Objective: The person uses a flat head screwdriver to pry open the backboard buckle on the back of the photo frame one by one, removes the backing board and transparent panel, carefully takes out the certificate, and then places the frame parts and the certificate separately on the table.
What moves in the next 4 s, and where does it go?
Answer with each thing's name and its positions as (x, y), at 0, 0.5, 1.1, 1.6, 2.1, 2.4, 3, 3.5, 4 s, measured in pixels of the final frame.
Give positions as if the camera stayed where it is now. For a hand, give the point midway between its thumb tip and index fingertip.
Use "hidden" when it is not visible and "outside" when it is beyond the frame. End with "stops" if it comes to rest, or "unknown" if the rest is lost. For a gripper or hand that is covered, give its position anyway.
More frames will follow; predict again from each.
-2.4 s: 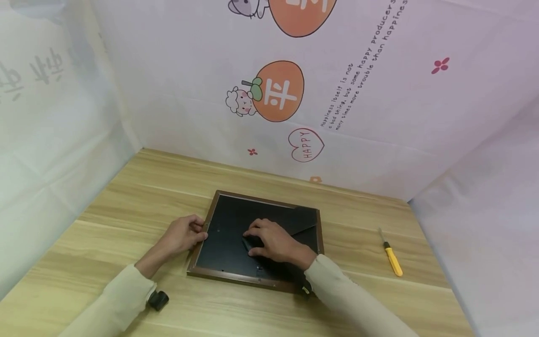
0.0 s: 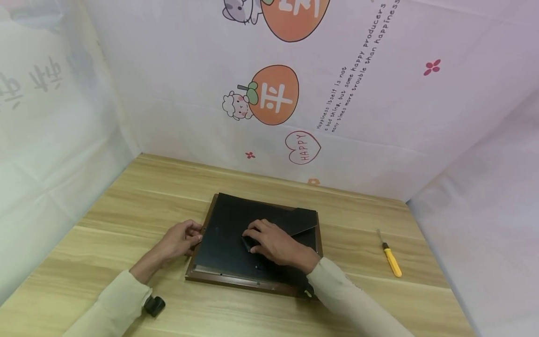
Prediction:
right hand: (251, 243) (250, 245) (252, 239) (317, 223) (321, 233) (311, 234) (319, 227) (322, 228) (318, 232)

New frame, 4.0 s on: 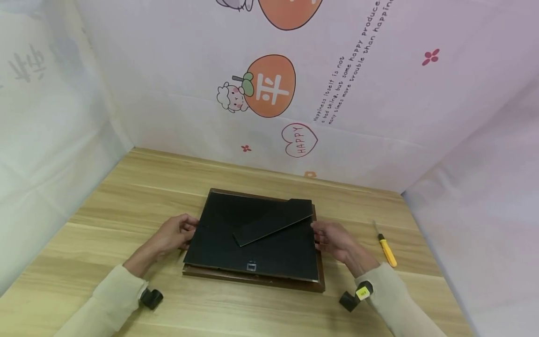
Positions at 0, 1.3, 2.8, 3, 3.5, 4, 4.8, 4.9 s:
black backing board with stand: (253, 234) (303, 207) (359, 227) (359, 232) (355, 236) stops
right hand: (315, 226) (370, 220) (393, 261) (392, 266) (379, 268) (377, 279) (372, 281) (372, 281)

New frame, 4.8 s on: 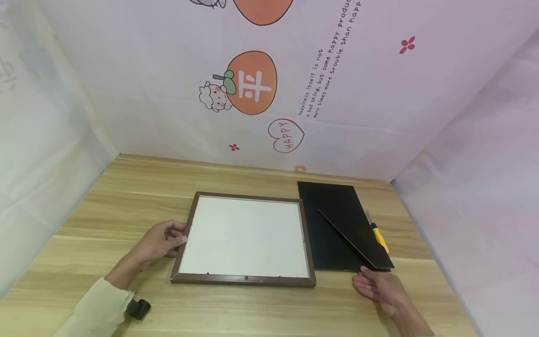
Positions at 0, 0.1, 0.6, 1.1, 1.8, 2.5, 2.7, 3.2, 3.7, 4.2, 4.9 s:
pink-bordered certificate: (246, 236) (246, 236) (246, 236) (246, 236) (246, 236) (246, 236) (246, 236) (238, 239) (239, 240) (237, 242) (236, 244)
right hand: (363, 270) (363, 271) (363, 272) (350, 260) (304, 241) (284, 244) (278, 250) (271, 266) (271, 269) (283, 267) (294, 269)

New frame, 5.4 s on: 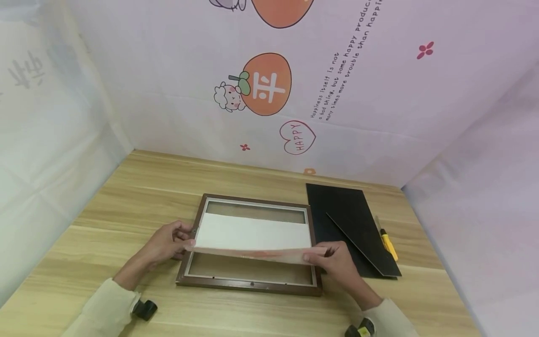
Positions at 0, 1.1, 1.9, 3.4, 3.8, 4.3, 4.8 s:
pink-bordered certificate: (253, 238) (267, 225) (277, 220) (264, 170) (259, 173) (254, 184) (245, 196)
brown wooden photo frame: (252, 242) (251, 251) (250, 254) (248, 261) stops
transparent panel: (252, 269) (245, 264) (240, 271) (248, 261) stops
left hand: (198, 239) (197, 243) (194, 250) (191, 258) stops
right hand: (310, 256) (333, 221) (330, 200) (307, 148) (301, 156) (298, 164) (298, 180)

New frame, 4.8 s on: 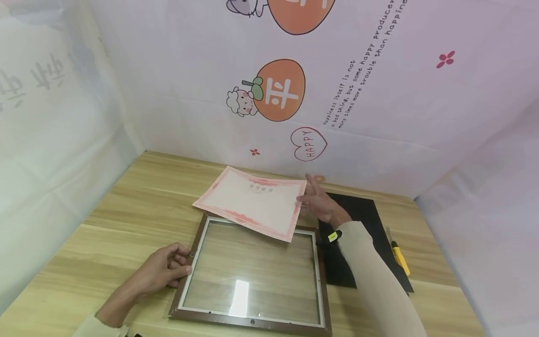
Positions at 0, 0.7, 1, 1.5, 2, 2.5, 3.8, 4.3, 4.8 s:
right hand: (308, 186) (304, 191) (305, 194) (306, 203) (308, 204) (308, 205) (314, 214) (313, 228) (311, 230)

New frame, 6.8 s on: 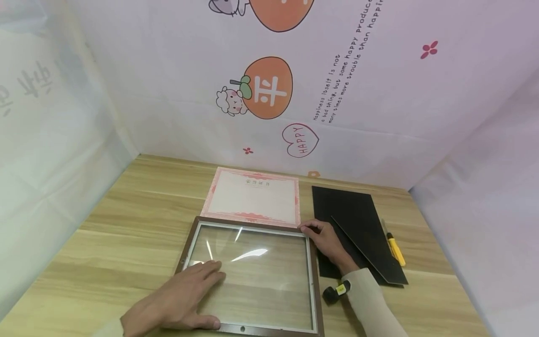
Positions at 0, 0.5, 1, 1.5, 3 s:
transparent panel: (247, 274) (247, 274) (247, 274) (249, 269) (251, 235)
left hand: (229, 298) (228, 303) (225, 305) (229, 282) (201, 239)

